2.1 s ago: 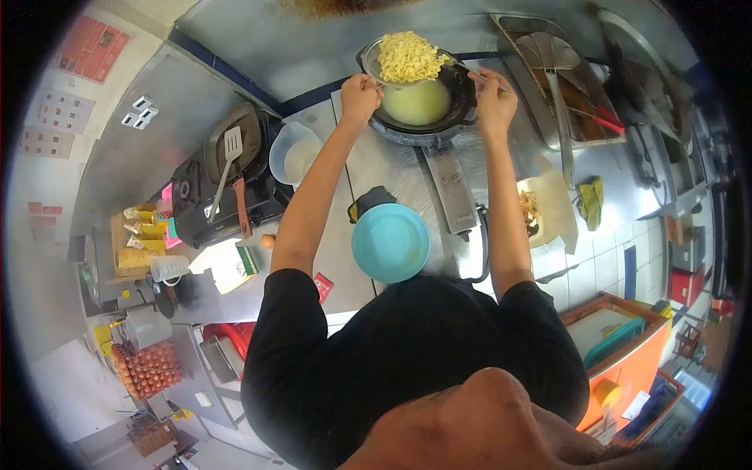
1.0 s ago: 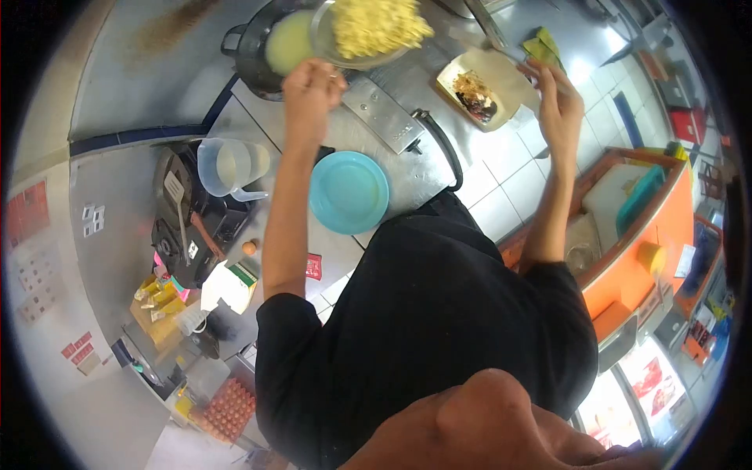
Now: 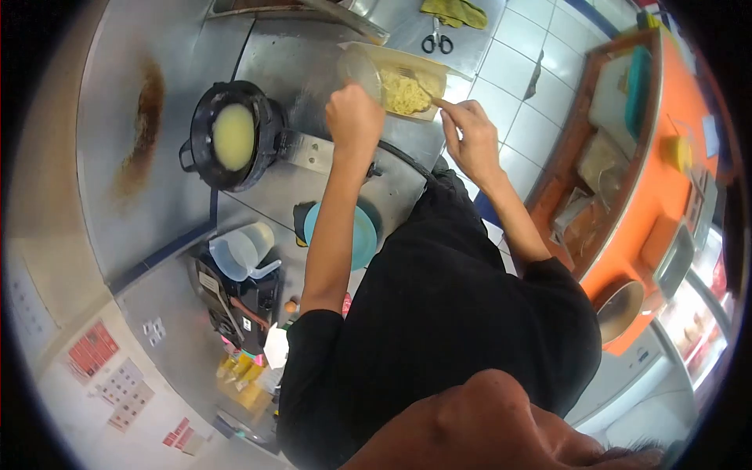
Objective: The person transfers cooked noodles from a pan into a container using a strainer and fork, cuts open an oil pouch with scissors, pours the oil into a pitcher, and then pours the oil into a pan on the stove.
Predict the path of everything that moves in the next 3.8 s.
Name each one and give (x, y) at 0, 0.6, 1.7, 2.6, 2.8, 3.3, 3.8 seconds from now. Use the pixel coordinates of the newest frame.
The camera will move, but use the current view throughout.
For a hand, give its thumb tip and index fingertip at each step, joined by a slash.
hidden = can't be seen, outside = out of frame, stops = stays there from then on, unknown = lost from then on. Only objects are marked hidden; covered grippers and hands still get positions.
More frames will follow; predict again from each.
round metal mesh strainer: (361, 75) (304, 98) (219, 126) (224, 130) (199, 135) (367, 94) (376, 83)
metal fork: (435, 98) (406, 92) (371, 101) (382, 104) (388, 106) (436, 83) (415, 80)
left hand: (364, 100)/(355, 96) (285, 139)/(289, 139) (219, 160)/(218, 156) (219, 162)/(222, 161) (201, 168)/(203, 166) (336, 131)/(335, 128) (344, 106)/(347, 103)
right hand: (445, 116)/(440, 102) (433, 118)/(422, 104) (403, 119)/(395, 107) (416, 123)/(407, 111) (423, 125)/(412, 112) (474, 117)/(463, 102) (445, 94)/(434, 85)

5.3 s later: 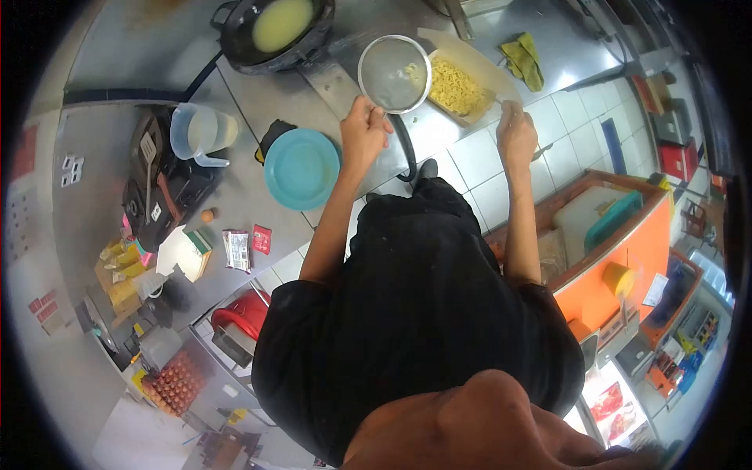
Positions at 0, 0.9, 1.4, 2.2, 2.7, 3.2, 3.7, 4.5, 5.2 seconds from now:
round metal mesh strainer: (395, 74) (449, 69) (454, 68) (466, 62) (466, 67) (463, 66) (467, 55) (466, 61) (463, 55)
metal fork: hidden (504, 101) (506, 102) (507, 97) (489, 111) (503, 106) (500, 99) (495, 107) (509, 107)
left hand: (381, 111)/(380, 113) (441, 101)/(435, 86) (441, 101)/(438, 95) (446, 93)/(445, 84) (446, 87)/(443, 82) (443, 86)/(441, 81) (445, 78)/(444, 74) (444, 78)/(441, 74) (438, 81)/(440, 75)
right hand: (508, 107)/(508, 105) (514, 100)/(515, 100) (520, 103)/(519, 105) (530, 105)/(520, 103) (510, 112)/(501, 108) (518, 105)/(515, 105) (512, 103)/(511, 103) (510, 104)/(504, 110) (521, 107)/(518, 108)

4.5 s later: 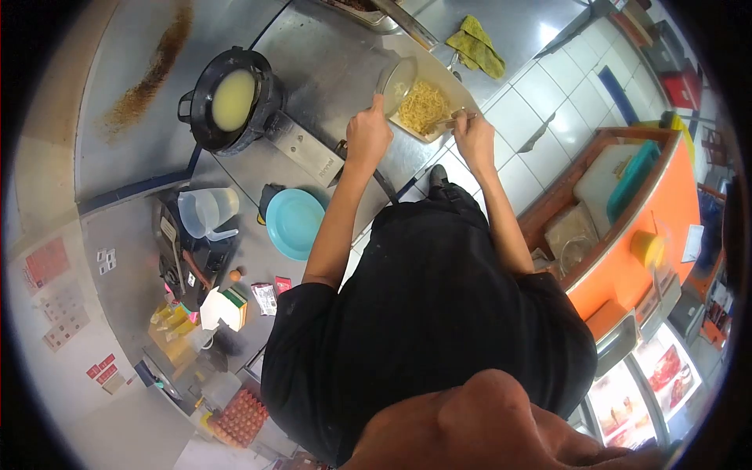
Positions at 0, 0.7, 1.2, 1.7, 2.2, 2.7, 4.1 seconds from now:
round metal mesh strainer: (397, 86) (392, 81) (397, 75) (386, 84) (395, 81) (376, 83) (392, 85)
metal fork: (447, 120) (458, 117) (452, 111) (449, 103) (450, 110) (435, 94) (438, 113)
left hand: (381, 113)/(377, 110) (377, 118)/(377, 111) (373, 111)/(370, 106) (370, 116)/(367, 114) (377, 113)/(375, 106) (366, 114)/(361, 112) (383, 115)/(379, 113)
right hand: (460, 112)/(459, 118) (469, 113)/(470, 113) (470, 108)/(472, 110) (465, 97)/(463, 97) (463, 104)/(465, 107) (442, 94)/(441, 91) (443, 130)/(440, 121)

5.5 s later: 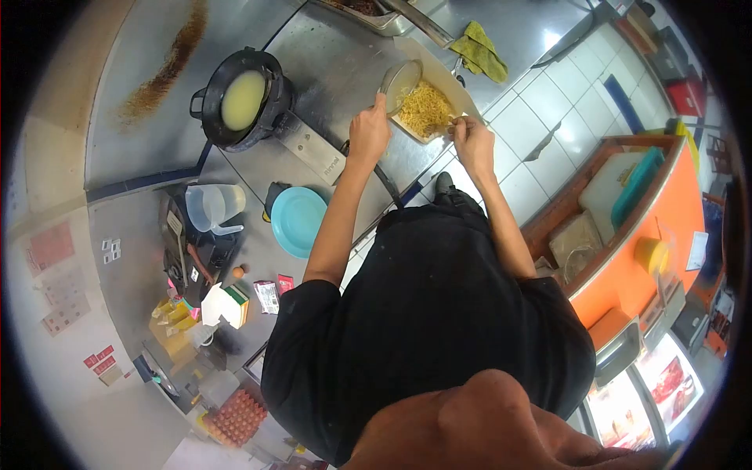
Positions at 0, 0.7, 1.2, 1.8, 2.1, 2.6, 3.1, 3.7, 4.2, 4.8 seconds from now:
round metal mesh strainer: (401, 86) (401, 87) (397, 83) (393, 78) (396, 79) (392, 88) (399, 78) (380, 80) (394, 71) (398, 89)
metal fork: (445, 125) (446, 114) (448, 122) (449, 106) (461, 106) (446, 93) (444, 108) (421, 87) (451, 116) (441, 86)
cooked yellow noodles: (424, 109) (422, 108) (424, 108) (421, 101) (422, 103) (422, 100) (420, 98) (412, 100) (417, 103) (421, 96)
left hand: (379, 116)/(379, 104) (381, 108)/(376, 104) (377, 110)/(375, 103) (373, 107)/(368, 103) (378, 113)/(376, 104) (374, 113)/(371, 109) (384, 111)/(383, 103) (369, 109)/(363, 107) (379, 105)/(378, 96) (379, 110)/(374, 106)
right hand: (462, 121)/(457, 124) (459, 117)/(456, 114) (452, 126)/(455, 125) (465, 113)/(464, 107) (475, 117)/(474, 112) (469, 104)/(465, 100) (462, 107)/(458, 107) (429, 95)/(423, 86) (467, 106)/(468, 106) (463, 92)/(457, 90)

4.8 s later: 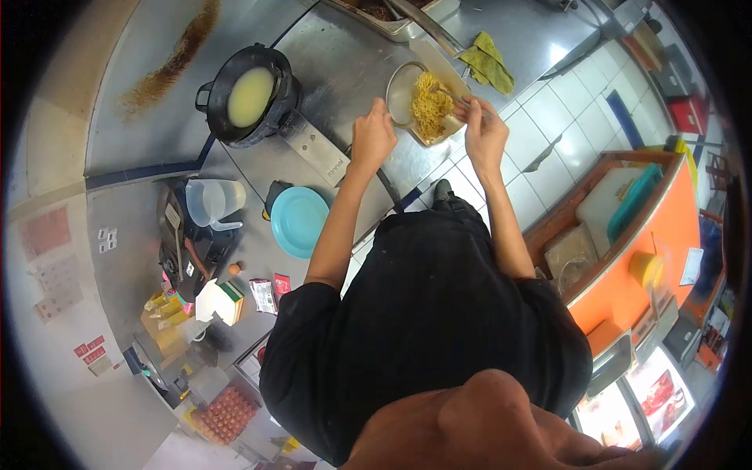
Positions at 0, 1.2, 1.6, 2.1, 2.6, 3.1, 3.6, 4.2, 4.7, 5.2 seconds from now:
round metal mesh strainer: (408, 95) (404, 79) (409, 96) (413, 86) (407, 79) (405, 76) (400, 82) (408, 86) (413, 96) (412, 81)
metal fork: (450, 95) (457, 118) (449, 108) (455, 119) (459, 124) (458, 117) (450, 109) (448, 118) (453, 109) (432, 114)
left hand: (387, 115)/(383, 111) (380, 108)/(378, 103) (388, 118)/(385, 115) (393, 110)/(392, 104) (382, 106)/(382, 98) (380, 98)/(377, 93) (380, 103)/(378, 98) (390, 116)/(387, 106) (400, 128)/(395, 124) (386, 112)/(381, 112)
right hand: (472, 102)/(466, 100) (475, 112)/(474, 111) (475, 109)/(466, 109) (466, 115)/(464, 117) (461, 122)/(462, 121) (478, 119)/(470, 115) (477, 112)/(465, 111) (463, 115)/(461, 114) (466, 118)/(466, 113) (469, 137)/(464, 128)

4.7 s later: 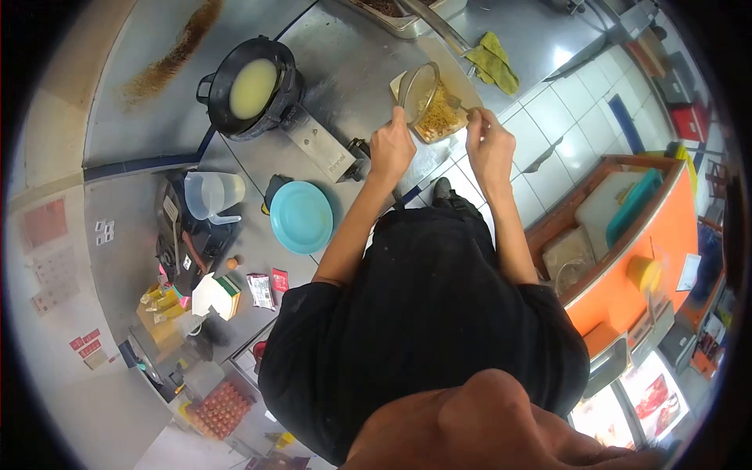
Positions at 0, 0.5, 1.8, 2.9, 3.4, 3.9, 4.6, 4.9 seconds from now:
round metal mesh strainer: (418, 93) (418, 78) (298, 228) stops
metal fork: (461, 107) (439, 111) (418, 102) (298, 207) (307, 219) (316, 230) hidden hidden
brown paper takeaway box: (439, 105) (439, 105) (439, 105) (439, 105) (439, 105) (442, 99) (512, 123) (608, 115)
cooked yellow noodles: (437, 113) (433, 114) (423, 106) (421, 107) (421, 107) (431, 107) (512, 131) (608, 118)
left hand: (405, 125)/(400, 121) (392, 108)/(386, 108) (303, 254)/(304, 256) (301, 252)/(306, 253) (306, 262)/(311, 265) (357, 241)/(353, 239) (480, 108)/(474, 108) (586, 95)/(580, 86)
right hand: (473, 117)/(472, 112) (475, 136)/(470, 126) (438, 96)/(438, 93) (326, 205)/(322, 199) (375, 186)/(383, 180) (457, 130)/(463, 136) (551, 133)/(544, 131) (633, 132)/(624, 132)

